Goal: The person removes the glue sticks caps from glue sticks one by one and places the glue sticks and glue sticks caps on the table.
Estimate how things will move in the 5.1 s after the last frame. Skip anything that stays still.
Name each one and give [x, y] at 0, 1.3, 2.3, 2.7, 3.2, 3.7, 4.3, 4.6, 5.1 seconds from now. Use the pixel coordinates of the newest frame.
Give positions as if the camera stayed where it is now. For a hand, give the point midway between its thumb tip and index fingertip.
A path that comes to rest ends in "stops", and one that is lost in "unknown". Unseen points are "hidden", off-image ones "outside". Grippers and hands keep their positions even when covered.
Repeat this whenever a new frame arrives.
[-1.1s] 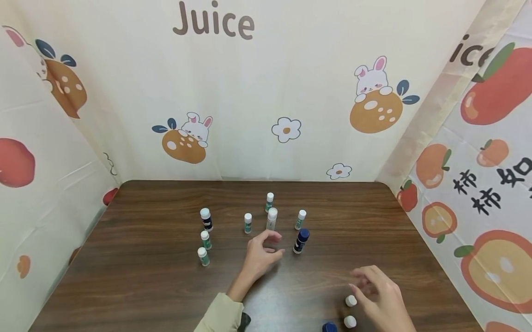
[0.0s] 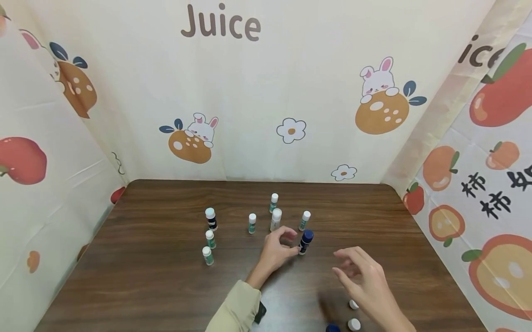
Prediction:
dark blue glue stick: [304, 245] [300, 243] [292, 258] [292, 261] [288, 262] stops
dark blue cap: [308, 236] [306, 235] [305, 251] [307, 257] stops
left hand: [298, 244] [302, 246] [298, 260] [299, 264] stops
right hand: [335, 267] [330, 257] [315, 256] [304, 262] [301, 265] stops

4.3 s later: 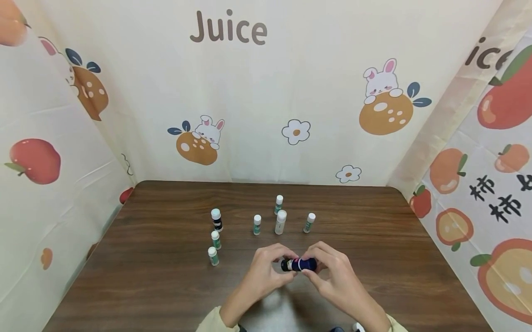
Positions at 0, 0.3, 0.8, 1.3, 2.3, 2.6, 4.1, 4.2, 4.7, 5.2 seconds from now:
dark blue glue stick: [291, 265] [290, 265] [291, 264] [291, 264] [266, 266] [254, 269] [210, 272] [209, 274] stops
dark blue cap: [308, 264] [308, 264] [309, 261] [315, 256] [323, 259] [327, 261] [339, 287] [339, 291] [341, 303] [340, 306]
left hand: [298, 269] [299, 268] [301, 268] [298, 269] [271, 271] [258, 274] [213, 277] [212, 277] [212, 270] [233, 250]
right hand: [302, 270] [303, 270] [303, 267] [310, 262] [318, 264] [321, 265] [335, 294] [335, 298] [336, 313] [336, 300]

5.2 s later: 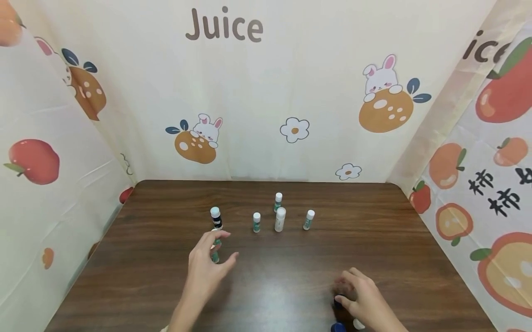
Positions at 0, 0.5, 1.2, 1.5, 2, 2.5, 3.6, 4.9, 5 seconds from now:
small green glue stick: [256, 223] [256, 223] [256, 223] [256, 223] [256, 223] [255, 223] [261, 238] stops
small white cap: [257, 216] [257, 216] [257, 216] [257, 216] [256, 217] [258, 218] [269, 233] [281, 236] [282, 235]
left hand: [232, 247] [243, 241] [253, 230] [252, 228] [256, 225] [258, 224] [266, 239] stops
right hand: [336, 296] [339, 280] [334, 269] [327, 260] [316, 246] [310, 241] [283, 238] [277, 243] [278, 242]

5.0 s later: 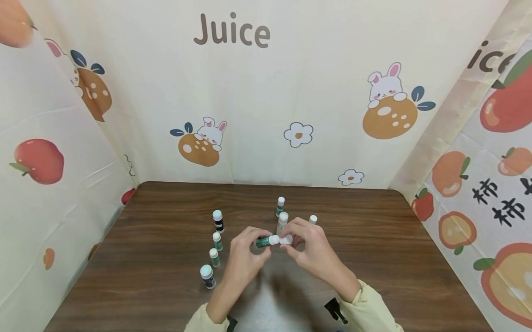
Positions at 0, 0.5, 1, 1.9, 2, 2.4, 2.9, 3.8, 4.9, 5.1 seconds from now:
small green glue stick: [267, 242] [261, 238] [255, 230] [248, 221] stops
small white cap: [286, 240] [290, 241] [295, 243] [323, 254] [326, 256] [337, 266] [345, 278] [347, 291] stops
left hand: [271, 244] [264, 239] [257, 231] [250, 222] [250, 221] [248, 221] [247, 222] [244, 219] [270, 222] [274, 223]
right hand: [281, 247] [285, 247] [291, 249] [320, 260] [322, 262] [333, 272] [343, 284] [346, 297] [348, 274] [345, 267]

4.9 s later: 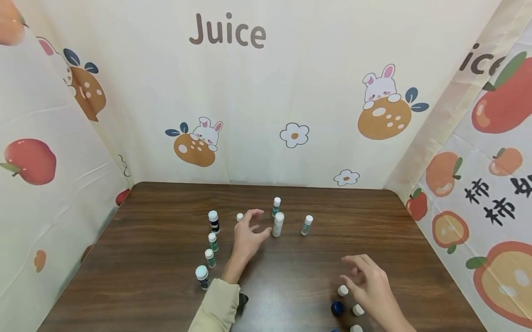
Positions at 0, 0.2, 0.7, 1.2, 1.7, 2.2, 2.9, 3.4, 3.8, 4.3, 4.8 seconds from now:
white glue stick: [278, 226] [278, 226] [278, 225] [278, 226] [277, 231] [280, 238] [280, 245] [278, 246] [275, 243] [268, 241] [252, 238]
translucent cap: [279, 217] [279, 217] [279, 217] [282, 220] [283, 224] [290, 233] [295, 244] [294, 246] [299, 242] [302, 242] [310, 246]
left hand: [267, 222] [271, 224] [278, 227] [280, 228] [279, 233] [283, 241] [286, 250] [283, 250] [277, 248] [270, 245] [254, 240]
right hand: [344, 274] [340, 266] [326, 254] [318, 246] [313, 244] [305, 243] [289, 251] [288, 252] [293, 248] [297, 248] [304, 250]

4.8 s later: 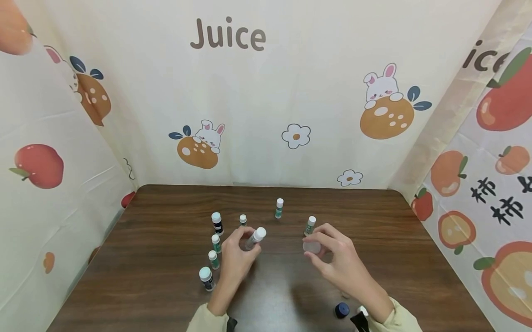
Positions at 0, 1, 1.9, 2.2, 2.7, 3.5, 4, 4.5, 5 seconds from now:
white glue stick: [254, 239] [243, 240] stops
translucent cap: [312, 246] [328, 253] [345, 260] [348, 267] [355, 277] [358, 288] [358, 293] stops
left hand: [256, 241] [243, 241] [265, 226] [278, 227] [295, 228] [305, 226] [311, 225] stops
right hand: [306, 251] [325, 258] [341, 265] [345, 272] [352, 282] [355, 294] [355, 299] [356, 293] [364, 282]

